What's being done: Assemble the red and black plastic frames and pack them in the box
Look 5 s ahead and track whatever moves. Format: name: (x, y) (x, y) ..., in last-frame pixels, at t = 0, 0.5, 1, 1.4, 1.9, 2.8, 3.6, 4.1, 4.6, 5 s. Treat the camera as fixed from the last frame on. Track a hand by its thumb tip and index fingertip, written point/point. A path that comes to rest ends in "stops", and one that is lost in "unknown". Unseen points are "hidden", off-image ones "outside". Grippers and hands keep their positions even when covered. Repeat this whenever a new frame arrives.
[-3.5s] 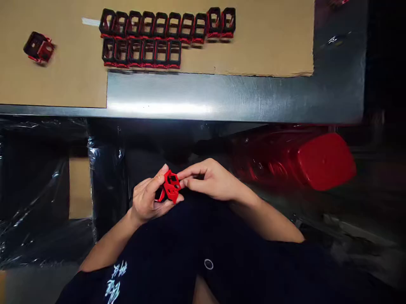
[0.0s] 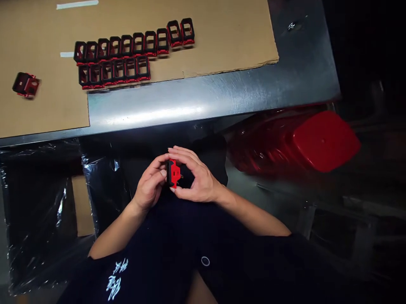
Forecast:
red and black plastic frame: (174, 173) (168, 176) (176, 179) (170, 176) (165, 174) (164, 175) (161, 180) hidden hidden hidden
left hand: (167, 169)/(172, 156) (171, 188)/(161, 157) (176, 191)/(169, 161) (171, 185)/(166, 158) (174, 191)/(159, 159) (172, 185)/(153, 164) (172, 192)/(150, 159) unknown
right hand: (175, 184)/(167, 156) (179, 174)/(173, 169) (181, 155)/(181, 181) (173, 181)/(174, 183) (169, 189)/(167, 188) (164, 186)/(165, 171) (160, 173)/(163, 174) (156, 169)/(162, 167) (149, 169)/(158, 165) (143, 169)/(152, 167)

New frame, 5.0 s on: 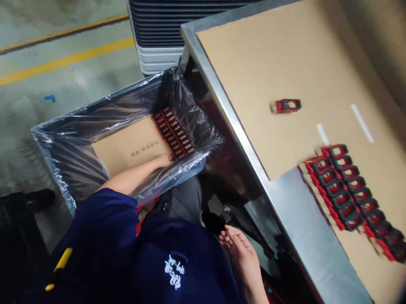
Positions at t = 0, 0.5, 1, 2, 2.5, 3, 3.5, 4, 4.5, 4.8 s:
left hand: (175, 156)/(172, 156) (195, 150)/(188, 141) outside/(298, 272) outside outside outside outside/(277, 299) (288, 302)/(284, 285) outside outside
right hand: (230, 229)/(226, 227) (384, 258)/outside (399, 240)/(402, 234) outside outside outside outside outside outside outside

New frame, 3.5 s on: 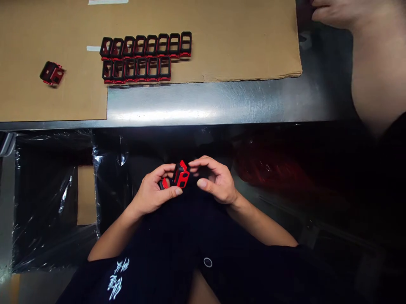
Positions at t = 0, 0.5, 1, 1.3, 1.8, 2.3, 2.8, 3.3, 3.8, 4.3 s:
red and black plastic frame: (181, 175) (179, 172) (172, 176) (175, 179) (178, 182) (177, 182) (178, 181) (177, 182) stops
red and black plastic frame: (165, 183) (163, 184) (161, 186) (165, 187) (166, 192) (165, 191) (166, 193) stops
left hand: (182, 189)/(179, 169) (159, 170)/(163, 161) (184, 192)/(168, 156) (184, 190)/(169, 161) (180, 190)/(176, 168) (179, 189)/(172, 168) (179, 190)/(174, 168) (183, 191)/(171, 172) stops
right hand: (194, 185)/(187, 165) (182, 187)/(182, 186) (180, 189)/(176, 190) (183, 187)/(181, 170) (180, 188)/(181, 182) (182, 188)/(178, 180) (179, 187)/(178, 183) (178, 189)/(176, 182) (177, 192)/(176, 186) (178, 194)/(177, 187)

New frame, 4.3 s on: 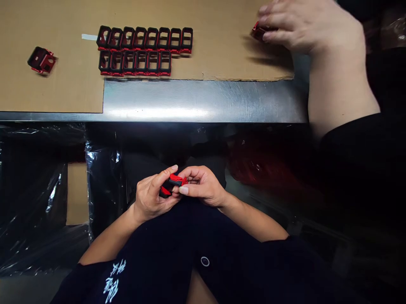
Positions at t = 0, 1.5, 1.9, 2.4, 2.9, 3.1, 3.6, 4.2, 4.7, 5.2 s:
red and black plastic frame: (177, 181) (167, 171) (166, 167) (164, 167) (166, 165) (171, 170) (180, 174) (174, 178) stops
red and black plastic frame: (165, 192) (161, 190) (159, 190) (160, 188) (160, 187) (154, 186) (158, 192) (158, 192) (159, 192) (163, 181)
left hand: (182, 190)/(171, 169) (175, 183)/(173, 184) (172, 181)/(170, 182) (173, 180)/(172, 182) (173, 179)/(171, 181) (171, 182)/(168, 188) (167, 173)/(173, 169) (166, 175)/(173, 163) (166, 177)/(174, 163) (179, 185)/(175, 159)
right hand: (178, 190)/(176, 183) (169, 171)/(157, 164) (175, 171)/(173, 172) (172, 173)/(171, 180) (173, 170)/(171, 178) (191, 160)/(183, 158) (185, 186)/(185, 169) (175, 194)/(176, 186) stops

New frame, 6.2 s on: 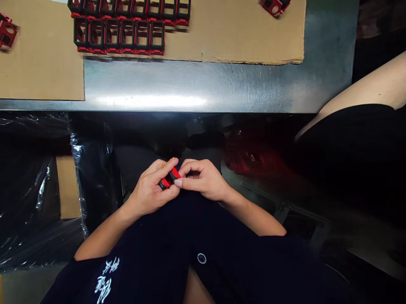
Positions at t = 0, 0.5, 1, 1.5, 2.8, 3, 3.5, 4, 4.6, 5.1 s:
red and black plastic frame: (175, 176) (175, 176) (175, 175) (171, 174) (44, 64) (24, 47) outside stops
red and black plastic frame: (164, 183) (165, 184) (166, 184) (161, 183) hidden hidden (147, 155) (182, 159) (179, 163) (177, 162)
right hand: (173, 183)/(177, 181) (172, 182)/(177, 182) (174, 184)/(178, 182) (170, 187)/(174, 180) (177, 166)/(174, 160) (180, 160)/(177, 157) (164, 175)/(167, 139) (167, 182)/(175, 138) (189, 171)/(185, 150) (177, 179)/(176, 178)

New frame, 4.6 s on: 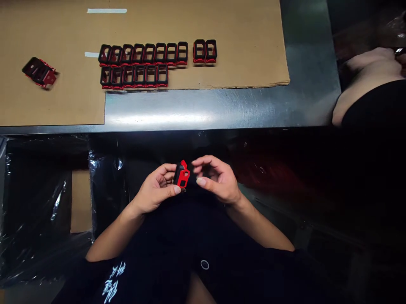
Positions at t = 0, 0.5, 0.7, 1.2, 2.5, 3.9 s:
red and black plastic frame: (182, 176) (180, 174) (177, 176) (176, 179) (165, 182) (113, 176)
left hand: (183, 188)/(181, 170) (175, 184)/(175, 160) (184, 195)/(171, 157) (183, 191)/(172, 160) (171, 202)/(160, 164) (108, 173)/(107, 174)
right hand: (191, 183)/(188, 164) (181, 191)/(180, 189) (178, 193)/(175, 192) (183, 188)/(179, 170) (180, 175)/(178, 177) (158, 170)/(165, 169)

